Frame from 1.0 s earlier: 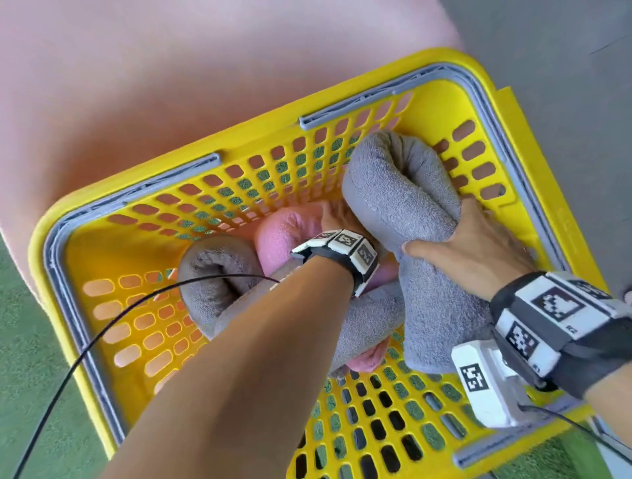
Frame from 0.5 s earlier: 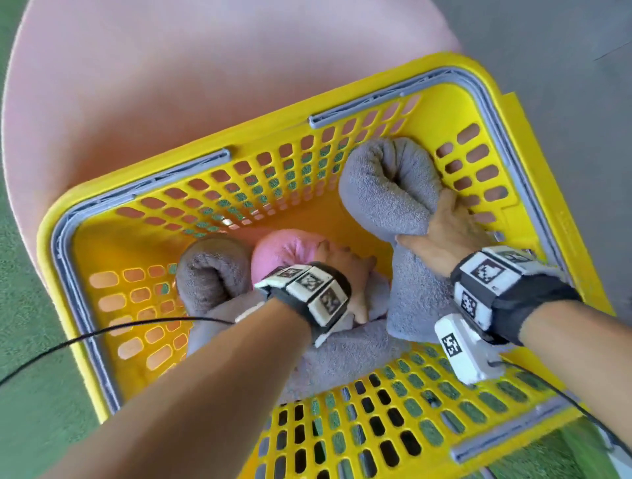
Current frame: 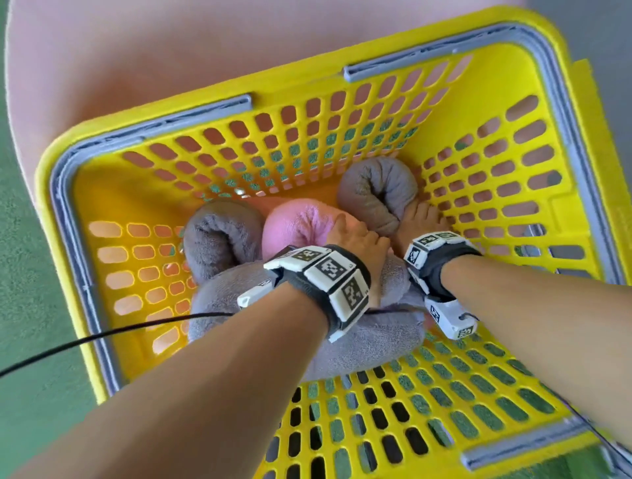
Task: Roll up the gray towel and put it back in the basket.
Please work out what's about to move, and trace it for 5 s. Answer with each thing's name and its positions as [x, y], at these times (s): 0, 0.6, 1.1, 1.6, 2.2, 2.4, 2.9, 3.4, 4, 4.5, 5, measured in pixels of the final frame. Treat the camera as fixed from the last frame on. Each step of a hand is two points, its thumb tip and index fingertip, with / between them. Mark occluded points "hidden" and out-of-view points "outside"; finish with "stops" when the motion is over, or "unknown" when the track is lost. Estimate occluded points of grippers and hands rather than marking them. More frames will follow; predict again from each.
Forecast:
dark gray rolled towel: [383, 207] [345, 199] stops
light gray rolled towel: [331, 336] [295, 331] [299, 305] [320, 280] [416, 238] [367, 227] stops
bright pink rolled towel: [299, 229] [299, 229] [299, 229] [299, 229] [299, 229] [325, 274] [321, 265] [340, 203] [428, 224] stops
brownish gray rolled towel: [221, 242] [221, 242] [221, 242] [221, 242] [221, 242] [221, 242] [221, 242] [221, 242] [252, 280] [258, 268] [294, 258]
salmon pink rolled towel: [384, 258] [384, 258] [384, 258] [384, 258] [384, 258] [384, 258] [384, 258] [384, 258] [384, 258] [384, 258] [215, 278]
left hand: [375, 302]/[382, 247] [152, 427]/[162, 396] outside outside [281, 456]/[291, 446] [314, 300]/[305, 307] [316, 288]/[293, 290] [296, 265]/[257, 267] [256, 294]/[234, 297] [271, 279]/[241, 291] [292, 252]/[293, 276]
right hand: [398, 236]/[403, 243] [326, 380]/[291, 323] [327, 361]/[306, 321] [331, 330]/[343, 284] [350, 283]/[365, 268] [322, 287]/[358, 253] [340, 287]/[349, 247] [379, 251]/[397, 188] [317, 291]/[313, 259] [269, 289]/[283, 264] [297, 265]/[322, 242]

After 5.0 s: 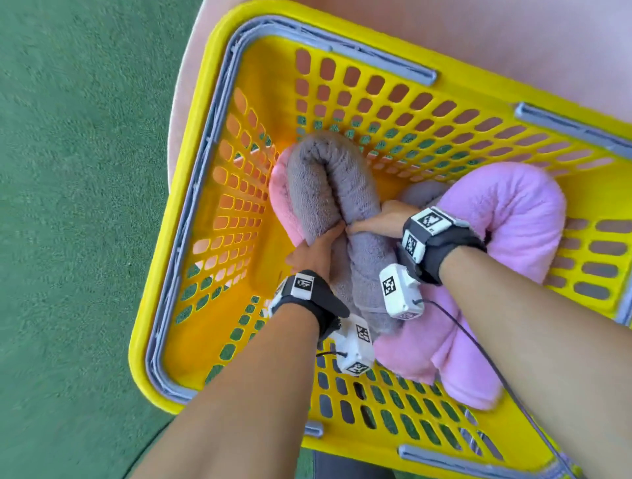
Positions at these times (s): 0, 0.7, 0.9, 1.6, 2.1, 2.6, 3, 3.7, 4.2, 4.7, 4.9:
light gray rolled towel: [412, 235] [412, 235] [412, 235] [412, 235] [412, 235] [412, 235] [412, 235] [412, 235] [412, 235] [454, 255] [452, 255]
bright pink rolled towel: [489, 257] [489, 257] [489, 257] [489, 257] [489, 257] [489, 257] [468, 277] [392, 243] [319, 219] [297, 215] [297, 215]
brownish gray rolled towel: [341, 222] [334, 232] [340, 234] [320, 219] [323, 226] [319, 221] [305, 242] stops
salmon pink rolled towel: [284, 198] [322, 265] [322, 265] [322, 265] [322, 265] [322, 265] [322, 265] hidden hidden hidden hidden
left hand: [348, 216]/[323, 236] [312, 225]/[290, 224] [320, 228]/[300, 222] [294, 226]/[265, 201] [338, 203]/[324, 222] [332, 219]/[332, 225] [443, 267]/[415, 274] [368, 250]/[331, 214] [290, 224]/[261, 181] [399, 252]/[396, 251] [392, 255]/[388, 260]
right hand: [339, 230]/[365, 223] [334, 254]/[344, 263] [337, 249]/[349, 263] [332, 235]/[364, 225] [354, 207]/[358, 214] [371, 208]/[370, 218] [502, 276]/[531, 252] [418, 272]/[468, 248] [349, 228]/[377, 229] [413, 245]/[425, 240] [408, 242]/[415, 234]

